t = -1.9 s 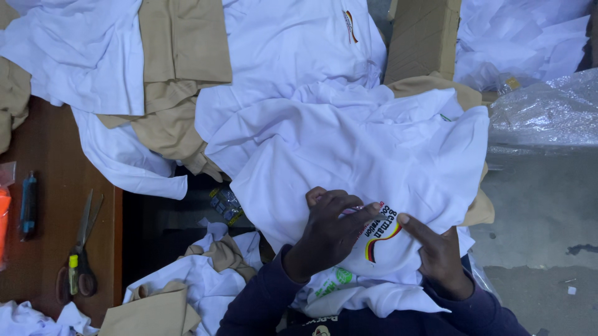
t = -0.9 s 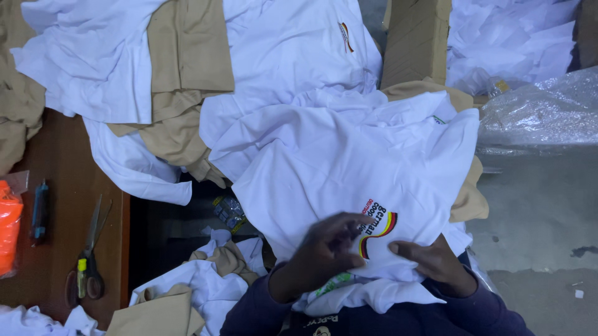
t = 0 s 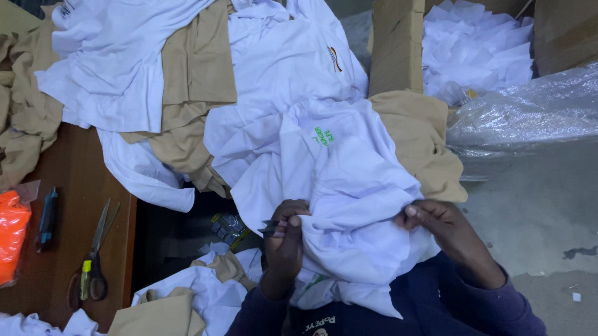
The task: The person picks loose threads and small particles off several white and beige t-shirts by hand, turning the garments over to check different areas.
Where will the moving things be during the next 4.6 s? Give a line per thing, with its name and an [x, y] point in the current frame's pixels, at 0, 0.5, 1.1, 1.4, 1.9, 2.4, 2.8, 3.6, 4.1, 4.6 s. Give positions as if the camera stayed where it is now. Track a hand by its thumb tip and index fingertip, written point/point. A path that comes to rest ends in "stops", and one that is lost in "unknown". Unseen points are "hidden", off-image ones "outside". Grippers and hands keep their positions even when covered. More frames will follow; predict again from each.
white t-shirt with embroidered logos: [350, 201] [332, 207] [325, 198] [332, 195] [315, 195] [323, 188] [320, 193] [321, 191] stops
small thread snips: [275, 227] [215, 202] [281, 215] [304, 220] [313, 222] [322, 224] [345, 222] [349, 218] [354, 223] [355, 222]
left hand: [300, 217]/[312, 217] [241, 199]/[258, 196] [331, 234]/[351, 223] [297, 227]/[303, 211] [329, 192]/[341, 165] [316, 215]/[322, 193] [345, 231]/[342, 207] [344, 224]/[350, 208] [351, 231]/[351, 206] [353, 231]/[352, 207]
right hand: [404, 215]/[404, 225] [380, 188]/[382, 168] [369, 217]/[370, 213] [400, 218]/[406, 196] [369, 234]/[379, 231] [374, 232]/[377, 205] [372, 205]/[369, 193] [373, 204]/[367, 190] [375, 204]/[370, 192] [375, 205]/[370, 195]

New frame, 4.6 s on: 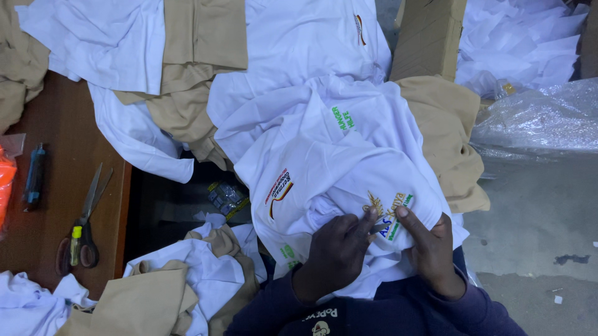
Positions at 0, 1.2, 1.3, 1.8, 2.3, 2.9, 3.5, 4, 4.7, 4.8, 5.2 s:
small thread snips: [375, 226] [354, 216] [362, 219] [365, 216] [365, 217] [365, 216] [367, 223] [367, 220] stops
left hand: [370, 235]/[374, 210] [354, 227]/[354, 201] [355, 228]/[358, 206] [355, 224]/[361, 205] [355, 226]/[361, 207] [356, 227]/[358, 208] [360, 232]/[364, 209] [356, 226]/[363, 210] [356, 227]/[359, 205] stops
right hand: [398, 209]/[393, 196] [397, 227]/[399, 205] [396, 235]/[405, 215] [397, 232]/[403, 212] [395, 228]/[400, 208] [396, 227]/[395, 203] [391, 241]/[405, 215] [388, 242]/[403, 218] [403, 218]/[404, 196] [403, 217]/[401, 194] [402, 219]/[398, 196]

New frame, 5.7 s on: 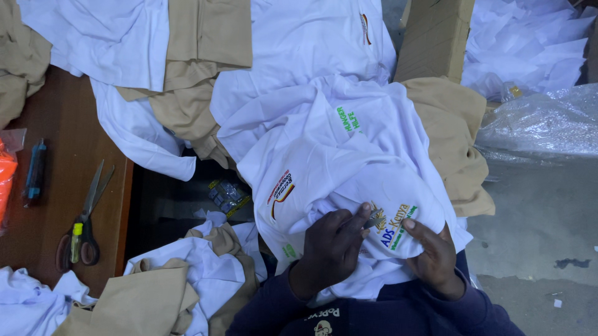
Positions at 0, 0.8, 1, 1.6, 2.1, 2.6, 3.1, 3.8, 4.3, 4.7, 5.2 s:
small thread snips: [370, 220] [370, 217] [369, 216] [363, 216] [362, 215] [361, 215] [362, 216] [362, 212] [362, 208] [365, 218] [365, 220]
left hand: [363, 229]/[367, 207] [359, 224]/[365, 207] [359, 219]/[367, 205] [360, 224]/[359, 200] [356, 222]/[357, 202] [354, 223]/[355, 202] [357, 224]/[358, 204] [355, 218]/[361, 203] [350, 214]/[359, 199] [356, 224]/[363, 203] [355, 225]/[364, 207]
right hand: [401, 229]/[406, 205] [400, 233]/[407, 213] [401, 228]/[404, 204] [395, 245]/[409, 224] [414, 218]/[385, 191] [414, 218]/[385, 190] [416, 215]/[388, 189] [414, 217]/[386, 190] [413, 215]/[385, 188] [418, 204]/[395, 184] [419, 207]/[411, 189]

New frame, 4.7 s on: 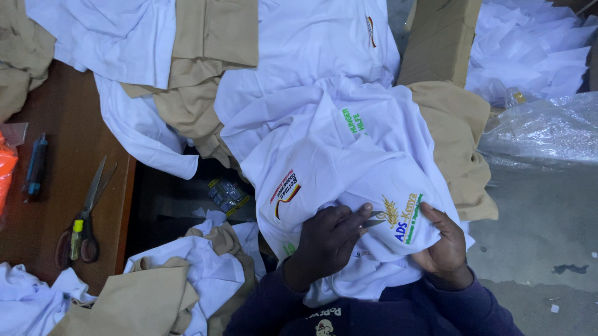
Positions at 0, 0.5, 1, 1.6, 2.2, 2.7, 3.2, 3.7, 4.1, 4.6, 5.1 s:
small thread snips: [370, 219] [369, 221] [372, 224] [374, 224] [372, 221] [374, 221] [374, 220] [375, 219] [374, 218] [380, 224] [383, 226]
left hand: [360, 225]/[368, 205] [359, 226]/[368, 208] [360, 230]/[372, 210] [359, 229]/[376, 212] [362, 229]/[378, 208] [363, 229]/[378, 207] [362, 226]/[379, 211] [358, 223]/[379, 209] [360, 224]/[375, 208] [368, 231]/[379, 210] [371, 232]/[384, 212]
right hand: [422, 206]/[399, 186] [423, 209]/[414, 191] [417, 222]/[419, 200] [422, 211]/[412, 189] [422, 209]/[406, 191] [421, 207]/[402, 191] [417, 206]/[398, 190] [419, 211]/[403, 195] [419, 213]/[405, 197] [414, 213]/[411, 189] [415, 213]/[408, 192]

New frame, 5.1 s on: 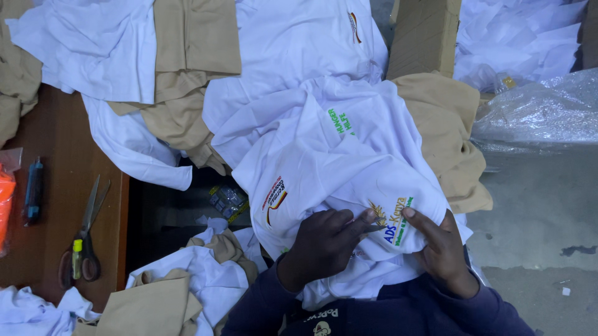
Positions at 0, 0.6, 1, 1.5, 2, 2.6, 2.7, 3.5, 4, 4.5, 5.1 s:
small thread snips: [371, 226] [371, 223] [371, 223] [373, 220] [371, 216] [385, 235] [386, 235] [389, 237] [384, 235] [385, 234] [388, 231]
left hand: [361, 233]/[371, 212] [357, 226]/[370, 213] [357, 229]/[368, 210] [358, 227]/[371, 210] [355, 224]/[368, 208] [378, 239]/[388, 220] [378, 239]/[389, 221] [379, 241]/[392, 224] [376, 242]/[387, 220] [378, 239]/[391, 224] [371, 235]/[389, 223]
right hand: [404, 210]/[396, 189] [403, 211]/[395, 188] [403, 211]/[397, 190] [397, 228]/[402, 202] [400, 214]/[394, 191] [408, 202]/[406, 188] [408, 202]/[404, 192] [405, 203]/[397, 202] [409, 201]/[399, 196] [408, 200]/[400, 198] [408, 202]/[399, 193]

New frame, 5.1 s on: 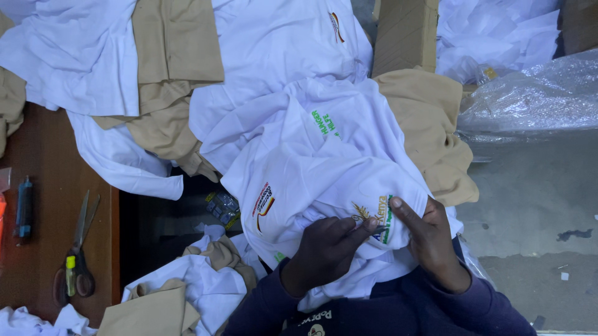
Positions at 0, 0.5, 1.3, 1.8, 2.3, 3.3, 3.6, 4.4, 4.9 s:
small thread snips: [373, 231] [372, 233] [373, 230] [373, 228] [370, 219] [371, 216] [372, 216] [373, 218] [375, 212]
left hand: [357, 235]/[374, 223] [366, 240]/[373, 219] [355, 234]/[375, 223] [356, 234]/[374, 221] [363, 227]/[369, 205] [364, 222]/[377, 205] [363, 222]/[378, 201] [364, 223]/[379, 203] [357, 220]/[379, 205]
right hand: [391, 201]/[383, 192] [394, 203]/[388, 199] [393, 204]/[384, 202] [392, 208]/[387, 211] [400, 203]/[393, 195] [393, 194]/[384, 202] stops

